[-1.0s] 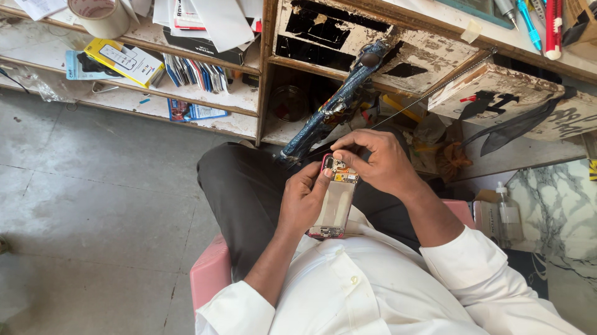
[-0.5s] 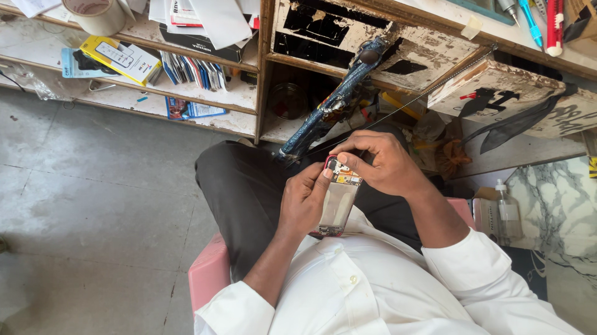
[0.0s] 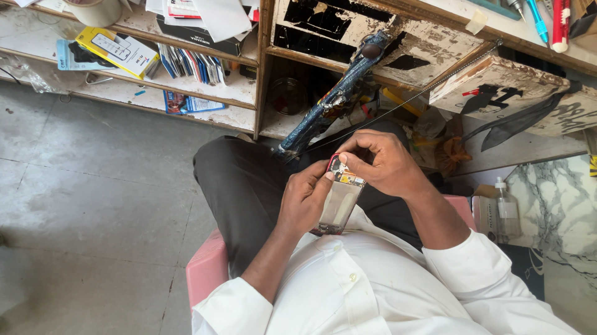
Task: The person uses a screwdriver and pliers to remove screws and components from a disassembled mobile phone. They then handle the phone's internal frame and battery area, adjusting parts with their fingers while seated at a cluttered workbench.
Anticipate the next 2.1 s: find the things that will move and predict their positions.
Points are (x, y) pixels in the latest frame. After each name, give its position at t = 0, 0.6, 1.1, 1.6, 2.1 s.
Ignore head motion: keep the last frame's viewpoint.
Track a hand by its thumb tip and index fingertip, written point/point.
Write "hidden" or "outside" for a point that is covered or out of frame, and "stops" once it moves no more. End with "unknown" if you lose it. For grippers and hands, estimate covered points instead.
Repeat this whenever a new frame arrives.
right hand: (344, 159)/(340, 157) (349, 165)/(340, 161) (362, 150)/(347, 151) (355, 160)/(346, 156) (361, 158)/(344, 157)

